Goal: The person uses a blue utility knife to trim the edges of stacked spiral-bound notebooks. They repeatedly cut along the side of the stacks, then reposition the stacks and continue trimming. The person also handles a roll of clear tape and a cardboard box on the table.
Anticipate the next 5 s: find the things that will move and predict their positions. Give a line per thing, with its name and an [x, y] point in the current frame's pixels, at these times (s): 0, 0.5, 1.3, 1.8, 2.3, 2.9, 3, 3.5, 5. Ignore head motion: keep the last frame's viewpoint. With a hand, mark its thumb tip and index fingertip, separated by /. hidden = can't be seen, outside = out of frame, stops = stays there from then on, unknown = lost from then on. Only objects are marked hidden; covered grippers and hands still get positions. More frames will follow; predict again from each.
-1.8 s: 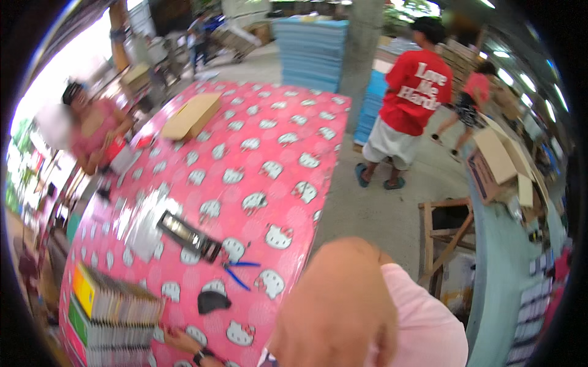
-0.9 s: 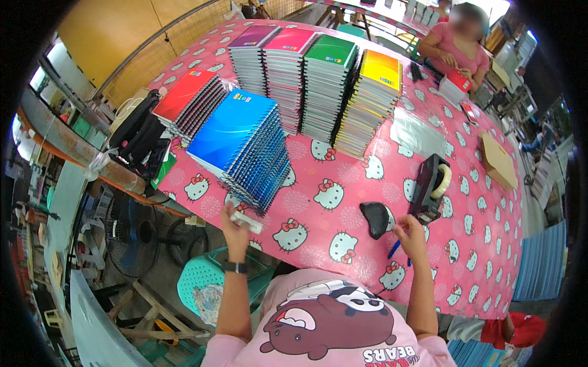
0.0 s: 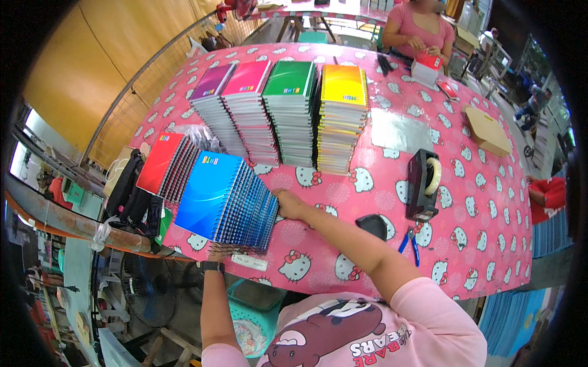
stack of blue spiral notebooks: [225, 204] [248, 199] [295, 190] [292, 198] stops
black tape dispenser: [424, 184] [424, 184] [424, 184] [423, 186] [483, 225] stops
bunch of clear plastic bags: [401, 131] [401, 131] [401, 131] [401, 131] [401, 131] [401, 131] [401, 131] [401, 131] [467, 151]
left hand: [233, 245]/[230, 236] [253, 239]/[253, 229] [273, 237]/[275, 225] [260, 237]/[252, 226] [246, 239]/[240, 236] [252, 246]/[242, 241] [255, 252]/[244, 247] [258, 245]/[248, 241] [259, 247]/[254, 244]
right hand: [272, 211]/[266, 201] [300, 210]/[295, 202] [372, 208]/[377, 188] [418, 210]/[436, 206] [474, 245]/[486, 246] [428, 142]/[430, 137] [417, 123]/[425, 119] [419, 114]/[415, 111] [496, 159]/[491, 157]

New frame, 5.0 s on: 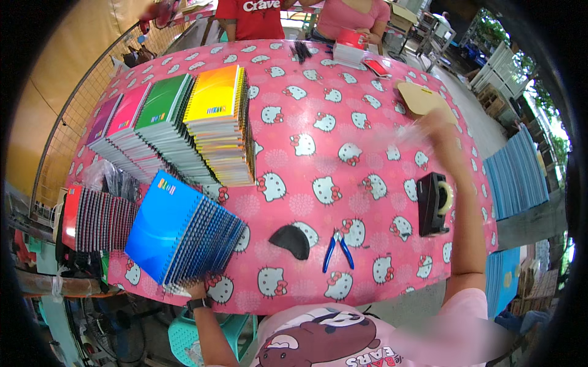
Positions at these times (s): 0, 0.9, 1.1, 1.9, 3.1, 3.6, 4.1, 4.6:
stack of blue spiral notebooks: [184, 231] [184, 231] [184, 231] [184, 231] [184, 231] [188, 219] [191, 222] [207, 226]
bunch of clear plastic bags: [386, 142] [523, 217] [544, 238] [454, 224] [455, 235] stops
black curved plastic piece: [290, 240] [290, 240] [290, 240] [290, 240] [290, 240] [284, 237] [316, 216] [316, 216]
left hand: [192, 270]/[187, 267] [180, 255]/[171, 249] [177, 254]/[168, 249] [177, 253]/[167, 246] [183, 257]/[176, 253] [202, 247]/[201, 235] [214, 249]/[208, 225] [214, 246]/[214, 233]
right hand: [436, 141]/[428, 139] [531, 267]/[536, 259] [538, 293]/[544, 288] [437, 249]/[440, 237] [405, 297]/[403, 292] [295, 254]/[290, 243] [258, 238]/[251, 217] [259, 233]/[258, 223]

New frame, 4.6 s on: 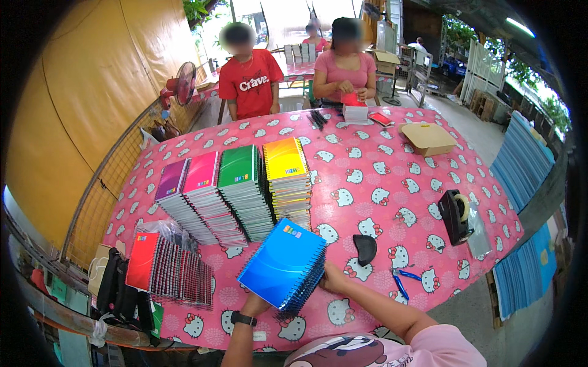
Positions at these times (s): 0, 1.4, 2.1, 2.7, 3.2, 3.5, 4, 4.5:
stack of blue spiral notebooks: [285, 266] [317, 220] stops
blue-handled cutting pliers: [402, 280] [402, 280] [397, 277] [403, 255] [409, 248] stops
left hand: [277, 295]/[276, 284] [300, 284]/[284, 269] [310, 276]/[298, 271] [313, 273]/[300, 275] [314, 273]/[299, 269] [315, 274]/[297, 263] stops
right hand: [315, 279]/[312, 270] [380, 260]/[387, 238] [390, 292]/[398, 265] [404, 251]/[392, 258] [414, 246]/[399, 243] [422, 243]/[409, 239] stops

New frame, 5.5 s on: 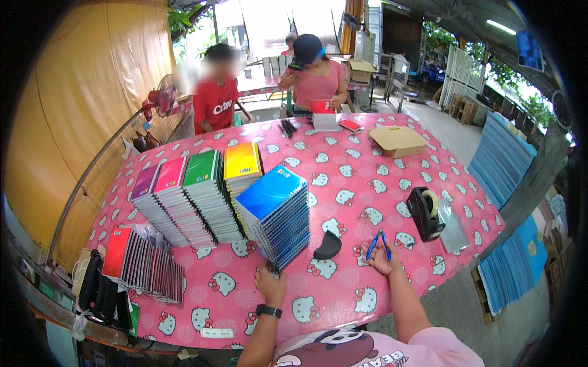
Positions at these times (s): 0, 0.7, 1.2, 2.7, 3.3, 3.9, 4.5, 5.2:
blue-handled cutting pliers: [379, 244] [377, 246] [377, 247] [372, 246] [370, 247] [372, 233] [357, 246] [347, 252]
left hand: [282, 273]/[265, 262] [279, 277]/[266, 264] [277, 281]/[267, 266] [268, 283]/[261, 271] [255, 269]/[245, 257] [255, 267]/[246, 257] [252, 268]/[243, 258] [247, 270]/[243, 263]
right hand: [387, 239]/[370, 239] [386, 242]/[371, 241] [386, 242]/[368, 243] [365, 256]/[374, 251] [364, 258]/[374, 254] [365, 238]/[370, 228] [346, 254]/[356, 240] [340, 249]/[357, 219]

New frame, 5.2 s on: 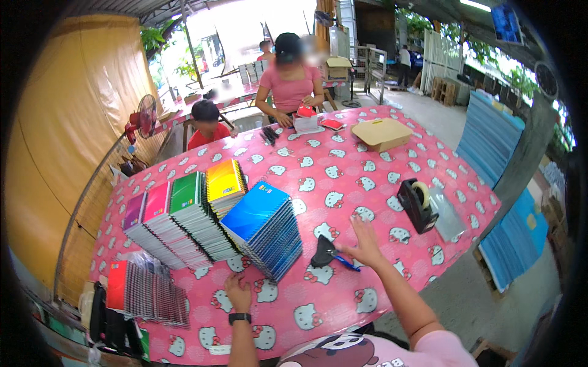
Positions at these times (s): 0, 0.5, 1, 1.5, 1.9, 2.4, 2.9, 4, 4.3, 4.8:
blue-handled cutting pliers: [344, 260] [344, 260] [344, 260] [344, 260] [343, 256] [342, 244] [275, 250] [277, 254] [275, 253] [280, 253]
left hand: [247, 284]/[242, 277] [246, 284]/[243, 280] [243, 278]/[242, 278] [239, 278]/[240, 278] [242, 274]/[233, 264] [256, 246]/[244, 238] [249, 251]/[240, 242] [249, 256]/[239, 248] stops
right hand: [334, 254]/[348, 222] [303, 349]/[269, 321] [265, 339]/[257, 321] [310, 272]/[304, 237] [343, 269]/[349, 245] [337, 258]/[339, 245] [285, 263]/[284, 240] [290, 263]/[289, 240] [289, 261]/[287, 239] [293, 264]/[291, 239]

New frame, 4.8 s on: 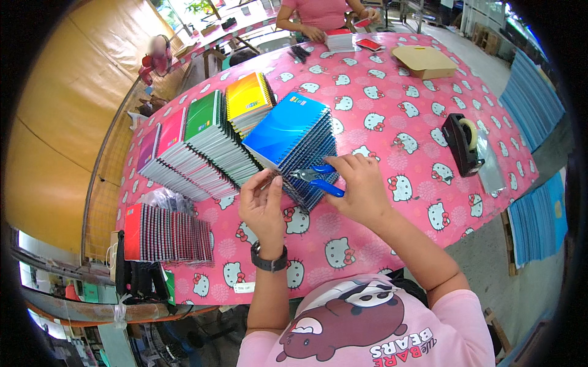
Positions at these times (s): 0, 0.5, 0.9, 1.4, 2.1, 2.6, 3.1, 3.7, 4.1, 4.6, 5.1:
blue-handled cutting pliers: [315, 177] [310, 180] [312, 181] [310, 183] [314, 183] [315, 185] [311, 187] [313, 188] [320, 188] [314, 192] [316, 191]
left hand: [277, 180]/[264, 171] [279, 183]/[266, 173] [277, 182]/[264, 174] [281, 186]/[268, 178] [272, 184]/[274, 178] [277, 184]/[277, 182] stops
right hand: [330, 192]/[328, 161] [325, 189]/[324, 164] [326, 195]/[326, 172] [322, 194]/[326, 175] [326, 195]/[327, 169] [325, 199]/[329, 181] [324, 199]/[325, 174] [328, 199]/[326, 174] [333, 199]/[333, 173] [327, 205]/[328, 187] [328, 206]/[329, 177]

